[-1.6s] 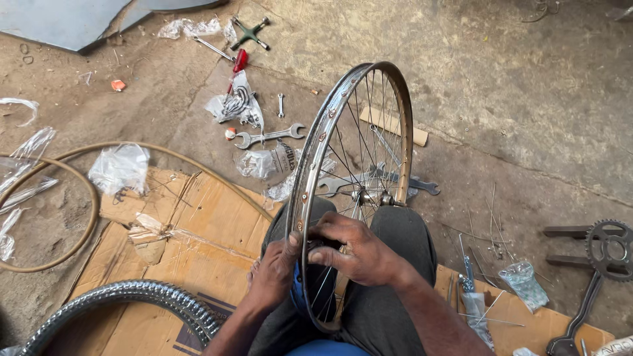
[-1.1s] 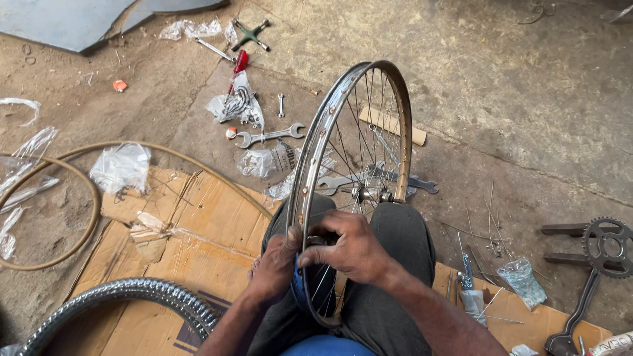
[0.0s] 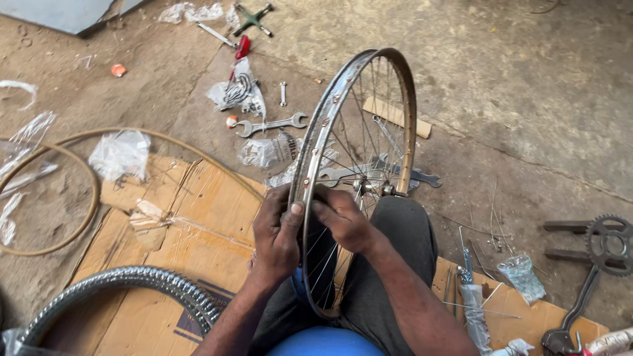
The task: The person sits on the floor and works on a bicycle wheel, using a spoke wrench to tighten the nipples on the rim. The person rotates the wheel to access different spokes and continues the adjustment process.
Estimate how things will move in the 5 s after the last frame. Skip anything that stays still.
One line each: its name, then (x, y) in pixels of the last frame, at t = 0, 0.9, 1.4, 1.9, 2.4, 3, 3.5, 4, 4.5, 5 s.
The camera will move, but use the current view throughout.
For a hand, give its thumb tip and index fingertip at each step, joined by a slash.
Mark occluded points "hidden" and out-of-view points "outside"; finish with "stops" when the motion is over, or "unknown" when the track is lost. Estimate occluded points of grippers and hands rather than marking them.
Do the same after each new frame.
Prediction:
chrome spoked bicycle wheel: (354, 182) (359, 189) (362, 190) (358, 191) (360, 193) (362, 194) (362, 195) (360, 194) stops
small metal spoke wrench: (326, 204) (327, 206) (322, 208) (346, 207) (342, 188) (332, 195) (334, 194) (328, 188) stops
left hand: (296, 205)/(298, 187) (300, 203)/(301, 185) (302, 203)/(301, 183) (302, 182)/(307, 176) (302, 181)/(309, 164) (304, 181)/(309, 160) (303, 184)/(308, 162) (300, 183)/(304, 161) stops
right hand: (312, 208)/(299, 199) (313, 212)/(314, 199) (303, 209)/(318, 202) (327, 207)/(334, 197) (322, 188)/(318, 180) (315, 201)/(321, 188) (319, 198)/(321, 186) (311, 200)/(316, 184) (312, 199)/(317, 180) (309, 193)/(311, 181)

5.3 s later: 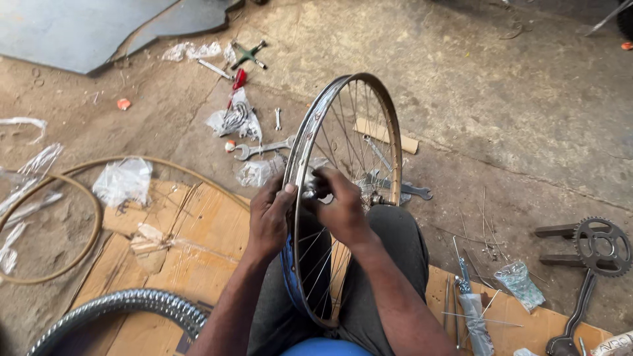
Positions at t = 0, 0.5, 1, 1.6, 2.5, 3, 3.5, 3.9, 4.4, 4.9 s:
small metal spoke wrench: (315, 190) (312, 190) (307, 199) (307, 197) (314, 194) (313, 194) (322, 190) (310, 230) (328, 207) (300, 199)
left hand: (290, 187)/(294, 169) (289, 186)/(297, 169) (288, 184)/(292, 167) (289, 183)/(294, 168) (273, 175)/(284, 166) (281, 179)/(286, 169) (295, 189)/(298, 180) (285, 229)/(285, 212) (286, 199)/(292, 190) (282, 194)/(283, 177)
right hand: (305, 198)/(310, 179) (305, 203)/(308, 194) (303, 200)/(305, 185) (298, 196)/(304, 195) (315, 199)/(316, 188) (299, 187)/(313, 188) (316, 192)/(307, 188) (298, 233)/(304, 221) (312, 214)/(314, 206) (303, 196)/(292, 181)

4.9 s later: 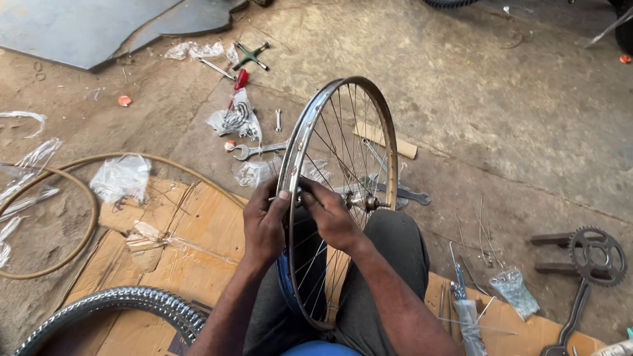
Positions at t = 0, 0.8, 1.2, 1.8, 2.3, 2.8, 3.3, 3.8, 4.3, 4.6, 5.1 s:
small metal spoke wrench: (302, 199) (306, 203) (321, 212) (323, 228) (326, 227) (328, 226) (316, 230) (323, 232) (327, 210) (322, 210) (313, 209)
left hand: (285, 193)/(286, 176) (276, 189)/(282, 180) (295, 161)/(296, 168) (284, 223)/(291, 205) (289, 223)/(293, 203) (289, 222)/(293, 199) (291, 222)/(294, 202) (288, 210)/(296, 197) (291, 199)/(296, 184) (289, 198)/(293, 179) (286, 198)/(289, 180)
right hand: (304, 195)/(294, 181) (300, 190)/(306, 200) (306, 205)/(310, 196) (307, 234)/(303, 221) (301, 216)/(289, 214) (311, 230)/(306, 220) (302, 239)/(296, 214) (307, 239)/(311, 226) (315, 209)/(314, 197) (305, 201)/(294, 197) (292, 205)/(297, 197)

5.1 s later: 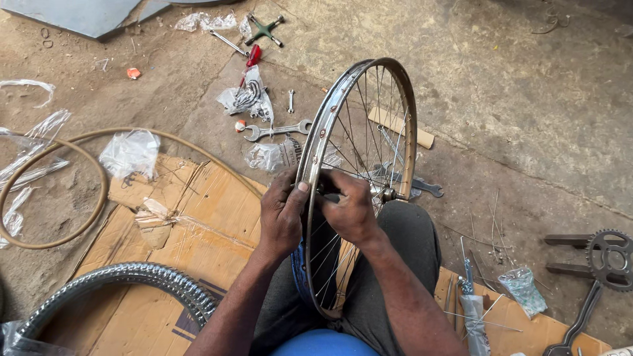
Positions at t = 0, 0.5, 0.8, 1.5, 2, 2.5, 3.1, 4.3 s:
small metal spoke wrench: (329, 197) (325, 185) (323, 194) (323, 193) (330, 203) (341, 197) (353, 191) (337, 196)
left hand: (302, 184)/(305, 165) (299, 182)/(303, 168) (303, 182)/(305, 163) (304, 182)/(308, 165) (305, 182)/(307, 163) (305, 183)/(307, 166) (309, 173)/(314, 163) (302, 190)/(307, 168)
right hand: (307, 191)/(312, 183) (328, 188)/(323, 180) (322, 198)/(320, 188) (324, 198)/(321, 187) (315, 196)/(319, 186) (316, 176)/(304, 178) (340, 191)/(342, 178) (319, 204)/(317, 192)

